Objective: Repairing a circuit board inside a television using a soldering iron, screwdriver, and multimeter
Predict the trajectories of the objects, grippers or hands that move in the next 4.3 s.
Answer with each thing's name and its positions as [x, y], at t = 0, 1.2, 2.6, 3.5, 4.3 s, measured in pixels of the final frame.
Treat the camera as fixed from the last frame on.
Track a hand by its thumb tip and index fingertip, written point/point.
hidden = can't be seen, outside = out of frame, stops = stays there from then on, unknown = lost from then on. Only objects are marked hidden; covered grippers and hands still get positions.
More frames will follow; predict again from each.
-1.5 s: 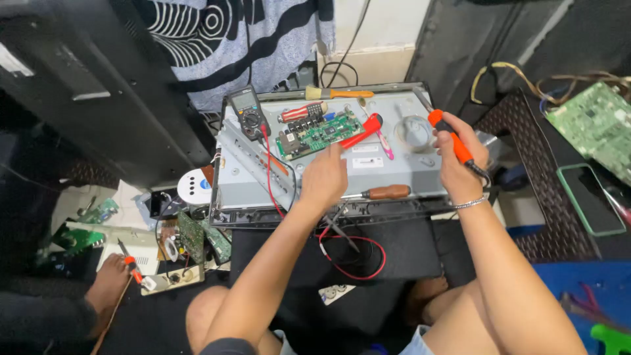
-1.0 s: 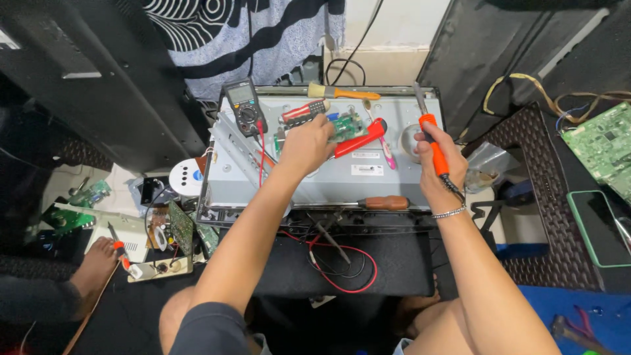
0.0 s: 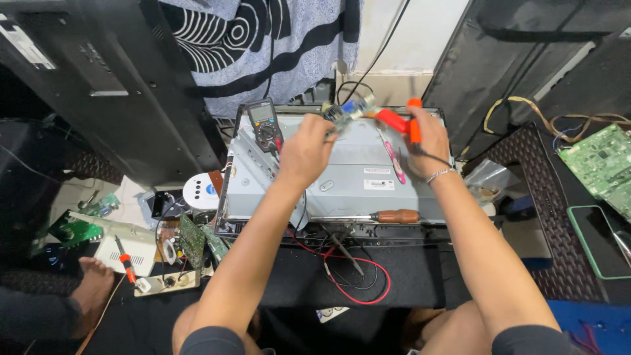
orange-handled soldering iron: [415, 120] [442, 161] [405, 169] [417, 179] [425, 184]
green TV circuit board with connectors: [347, 112] [345, 158] stops
red utility knife: [391, 120] [407, 145] stops
left hand: [336, 135]/[331, 128] [354, 189]/[349, 174] [374, 186]/[373, 180] stops
right hand: [404, 136]/[407, 111] [434, 159]/[434, 149] [396, 180]/[397, 162] [409, 190]/[409, 174] [412, 194]/[416, 179]

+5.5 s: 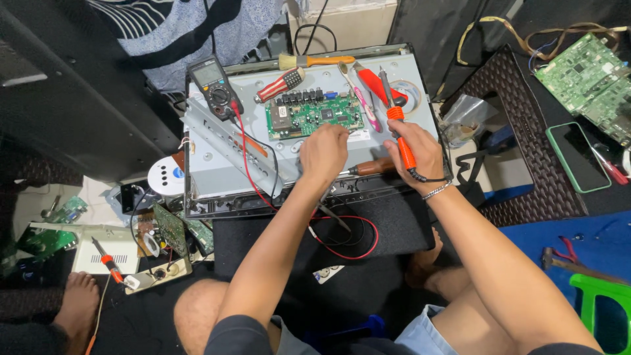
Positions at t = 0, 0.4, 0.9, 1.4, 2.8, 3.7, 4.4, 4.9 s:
orange-handled soldering iron: [398, 126] [397, 128] [395, 129] [392, 128] [387, 131] stops
left hand: [346, 137]/[346, 137] [322, 135]/[323, 137] [323, 139]/[319, 141] [321, 139]/[315, 138] [317, 137]/[318, 135] stops
right hand: [387, 140]/[387, 123] [385, 140]/[387, 125] [385, 142]/[385, 126] [382, 143]/[382, 126] [377, 145]/[376, 129] stops

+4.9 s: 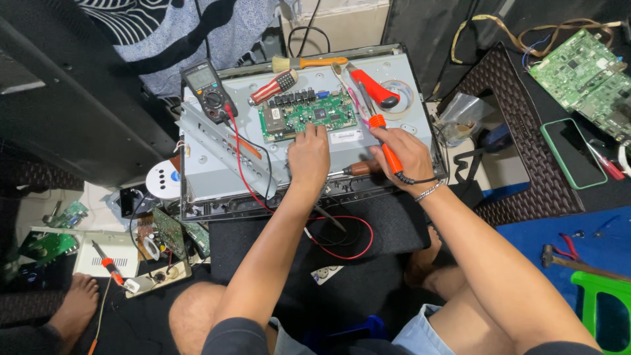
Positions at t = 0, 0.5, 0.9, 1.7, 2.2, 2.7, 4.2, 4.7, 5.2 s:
orange-handled soldering iron: [383, 133] [383, 133] [384, 130] [385, 131] [367, 129] [363, 132] [354, 124] stops
left hand: [318, 136]/[318, 135] [318, 135]/[319, 137] [330, 121]/[321, 122] [320, 123]/[320, 118] [349, 152]/[347, 150] [351, 146]/[347, 123] [323, 127]/[321, 129] stops
right hand: [372, 148]/[370, 132] [371, 148]/[370, 131] [372, 145]/[371, 128] [373, 146]/[373, 129] [356, 144]/[357, 122] [354, 142]/[357, 123] [344, 144]/[342, 122] stops

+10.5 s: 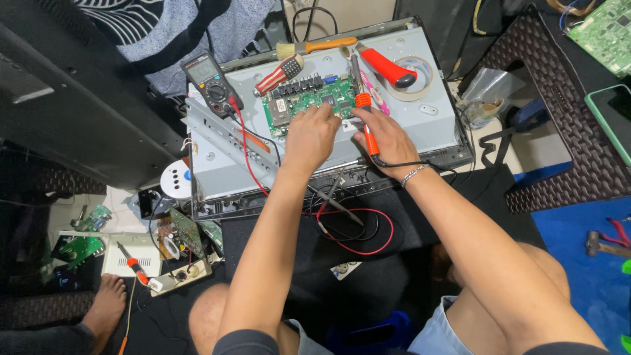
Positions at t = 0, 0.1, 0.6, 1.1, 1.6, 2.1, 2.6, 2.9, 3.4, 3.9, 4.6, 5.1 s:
left hand: [336, 122]/[333, 128] [336, 123]/[333, 128] [336, 125]/[332, 129] [335, 123]/[335, 127] [334, 120]/[334, 120] stops

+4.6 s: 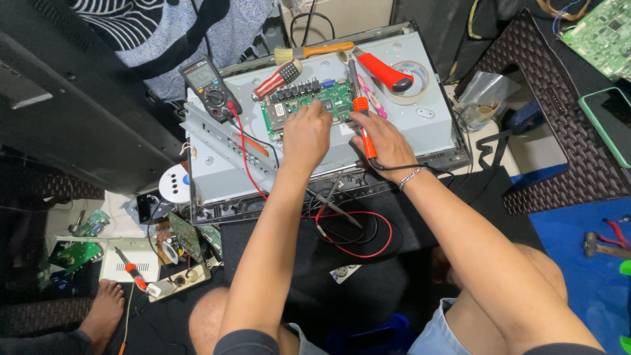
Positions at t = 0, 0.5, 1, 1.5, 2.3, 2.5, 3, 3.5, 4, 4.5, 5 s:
orange-handled soldering iron: [364, 116] [364, 116] [363, 116] [363, 116] [364, 116] [364, 116] [364, 116] [379, 134] [384, 156] stops
right hand: [352, 138]/[349, 115] [352, 138]/[350, 114] [351, 138]/[350, 115] [352, 138]/[350, 114] [352, 138]/[350, 114] [352, 138]/[350, 115] [352, 138]/[350, 114] [372, 148]/[365, 132] [383, 166]/[372, 153] [380, 167]/[370, 154] [377, 168]/[368, 154]

